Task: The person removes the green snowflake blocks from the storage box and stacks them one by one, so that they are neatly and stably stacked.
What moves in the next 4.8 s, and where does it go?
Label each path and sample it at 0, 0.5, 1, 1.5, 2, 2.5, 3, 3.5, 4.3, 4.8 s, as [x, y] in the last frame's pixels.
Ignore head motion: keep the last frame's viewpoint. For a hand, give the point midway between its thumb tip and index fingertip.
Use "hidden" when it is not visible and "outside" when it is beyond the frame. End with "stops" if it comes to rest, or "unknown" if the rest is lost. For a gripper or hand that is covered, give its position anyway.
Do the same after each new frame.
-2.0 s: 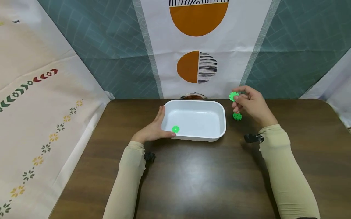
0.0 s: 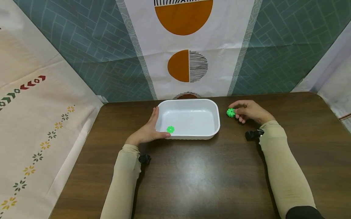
green snowflake block: [171, 130] [171, 130] [171, 130] [171, 130] [171, 130] [171, 130] [171, 130] [171, 130] [172, 119] [173, 114]
right hand: [231, 110] [230, 110] [230, 110] [232, 107] [216, 101] [187, 103] [173, 114] [167, 126] [170, 121] [172, 116]

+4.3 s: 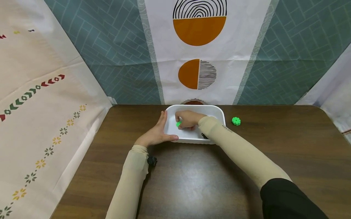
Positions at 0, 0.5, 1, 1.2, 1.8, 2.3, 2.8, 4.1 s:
green snowflake block: [179, 123] [180, 119] [182, 106] [185, 99] [211, 96] [234, 101] [236, 112] [236, 120]
right hand: [177, 126] [179, 121] [179, 107] [182, 99] [209, 93] [232, 99] [236, 110] [237, 118]

